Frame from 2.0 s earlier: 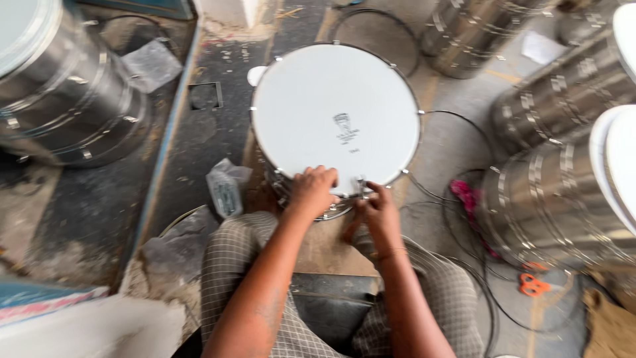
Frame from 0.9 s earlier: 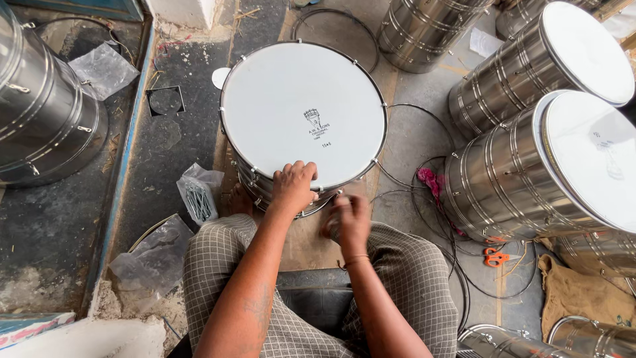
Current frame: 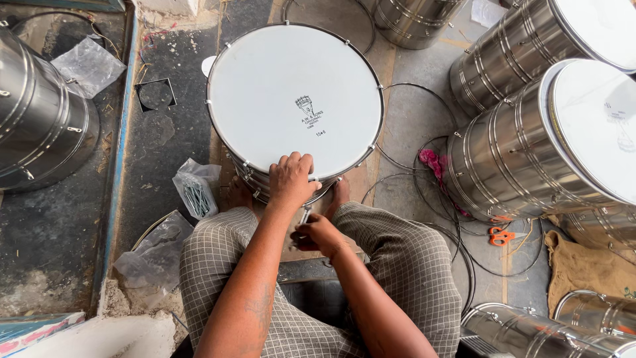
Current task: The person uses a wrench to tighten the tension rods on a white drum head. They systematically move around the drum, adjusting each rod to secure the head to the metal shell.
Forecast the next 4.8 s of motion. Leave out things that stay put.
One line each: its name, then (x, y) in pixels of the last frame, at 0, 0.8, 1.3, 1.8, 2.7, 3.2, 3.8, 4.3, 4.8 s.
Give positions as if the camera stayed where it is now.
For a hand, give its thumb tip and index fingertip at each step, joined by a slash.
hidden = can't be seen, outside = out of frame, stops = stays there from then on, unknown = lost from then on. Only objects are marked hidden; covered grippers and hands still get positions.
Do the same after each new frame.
small metal wrench: (302, 223) (332, 203) (331, 202) (330, 201) (314, 214) (311, 221) (325, 201) (303, 221) (315, 213)
right hand: (298, 224)/(299, 224) (334, 201)/(337, 190) (287, 209)/(287, 204) (321, 195)/(317, 197) (309, 205)/(308, 205) (307, 226)/(312, 224) (323, 197)/(323, 194) (298, 224)/(300, 225) (316, 211)/(311, 215)

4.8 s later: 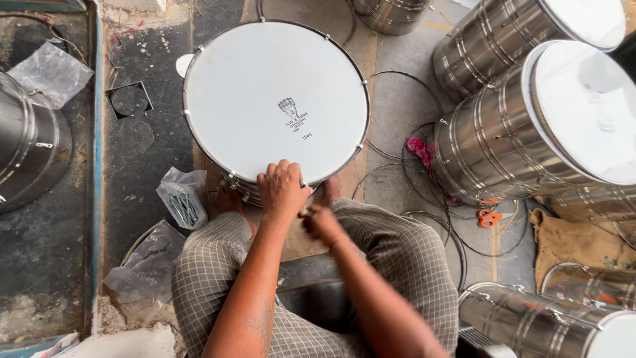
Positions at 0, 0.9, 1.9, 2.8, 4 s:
small metal wrench: (305, 214) (335, 167) (286, 220) (297, 217) hidden
left hand: (308, 189)/(296, 180) (206, 152)/(201, 159) (310, 193)/(294, 185) (308, 192)/(294, 186) unknown
right hand: (306, 212)/(301, 216) (326, 169)/(326, 174) (280, 222)/(282, 222) (293, 219)/(294, 220) (296, 197)/(293, 198)

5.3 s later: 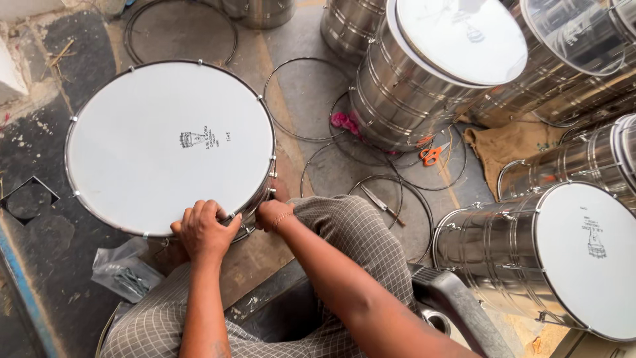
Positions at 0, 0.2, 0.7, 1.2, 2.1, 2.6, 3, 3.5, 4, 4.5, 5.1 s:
small metal wrench: (254, 219) (266, 232) (267, 219) (268, 208) (257, 221) (244, 238) (243, 252) (265, 220) (242, 241) (257, 219) (251, 247)
right hand: (263, 225)/(266, 224) (260, 237)/(265, 240) (228, 246)/(227, 241) (269, 225)/(272, 224) (263, 221)/(265, 224) (232, 248)/(235, 243) (238, 241)/(237, 242) (267, 227)/(265, 223) (232, 250)/(231, 243) (268, 219)/(264, 219) (250, 244)/(247, 244)

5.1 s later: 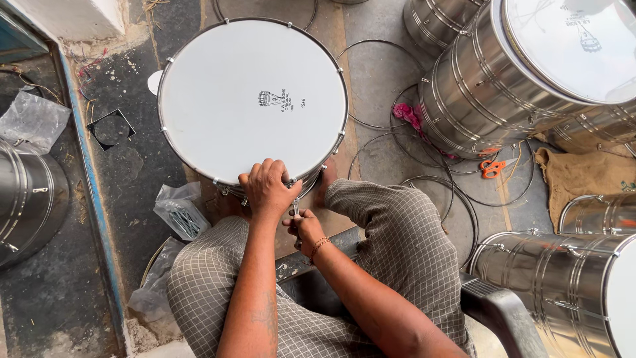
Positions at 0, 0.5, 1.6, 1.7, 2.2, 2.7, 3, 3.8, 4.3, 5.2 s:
small metal wrench: (295, 218) hidden (279, 221) (279, 214) (275, 203) (271, 191) (284, 191) (278, 192) (274, 193) (284, 196)
left hand: (298, 182)/(283, 180) (296, 182)/(280, 180) (292, 180)/(275, 178) (289, 180)/(273, 179) (271, 175)/(252, 175) (254, 182)/(239, 175) (268, 175)/(248, 173) (275, 183)/(257, 180) stops
right hand: (294, 215)/(292, 214) (280, 207)/(276, 205) (274, 224)/(276, 219) (271, 217)/(273, 211) (267, 203)/(264, 209) (275, 192)/(276, 198) (280, 208)/(285, 211) (250, 203)/(248, 195) (278, 193)/(284, 193) (256, 212)/(255, 208)

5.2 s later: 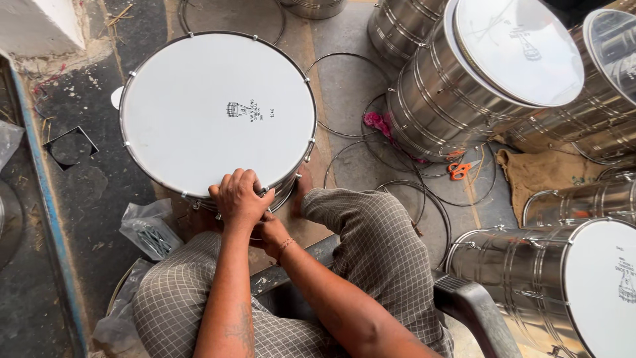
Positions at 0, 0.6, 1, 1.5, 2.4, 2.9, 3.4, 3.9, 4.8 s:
steel drum with white head: (219, 117) (219, 117) (219, 117) (219, 117) (213, 123) (232, 115) (219, 135) (208, 125) (208, 125)
small metal wrench: (277, 203) (284, 205) (265, 226) (271, 218) (270, 222) (301, 154) (299, 196) (263, 232) (291, 216)
left hand: (270, 191)/(254, 190) (273, 192)/(257, 190) (273, 191)/(256, 190) (273, 191)/(256, 190) (136, 155)/(132, 163) (164, 166)/(162, 171) (220, 198)/(212, 200) (277, 202)/(254, 191) (277, 198)/(259, 192)
right hand: (251, 221)/(249, 216) (284, 207)/(288, 209) (262, 225)/(261, 225) (263, 214)/(259, 219) (270, 223)/(275, 211) (301, 148)/(300, 148) (299, 199)/(298, 199) (260, 238)/(259, 232) (290, 224)/(291, 219)

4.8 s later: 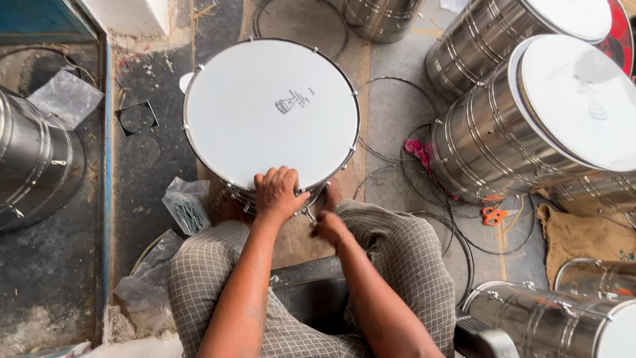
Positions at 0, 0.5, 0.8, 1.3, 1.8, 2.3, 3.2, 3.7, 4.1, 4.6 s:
small metal wrench: (312, 219) (312, 210) (312, 204) (289, 218) (306, 197) (293, 232) (316, 216) (312, 211) (309, 208) hidden
right hand: (310, 225)/(311, 222) (282, 210)/(279, 204) (315, 204)/(317, 203) (280, 222)/(280, 217) (309, 204)/(309, 200) (290, 232)/(291, 232) (314, 223)/(315, 220) (281, 213)/(281, 204) (309, 214)/(312, 214) (280, 208)/(278, 200)

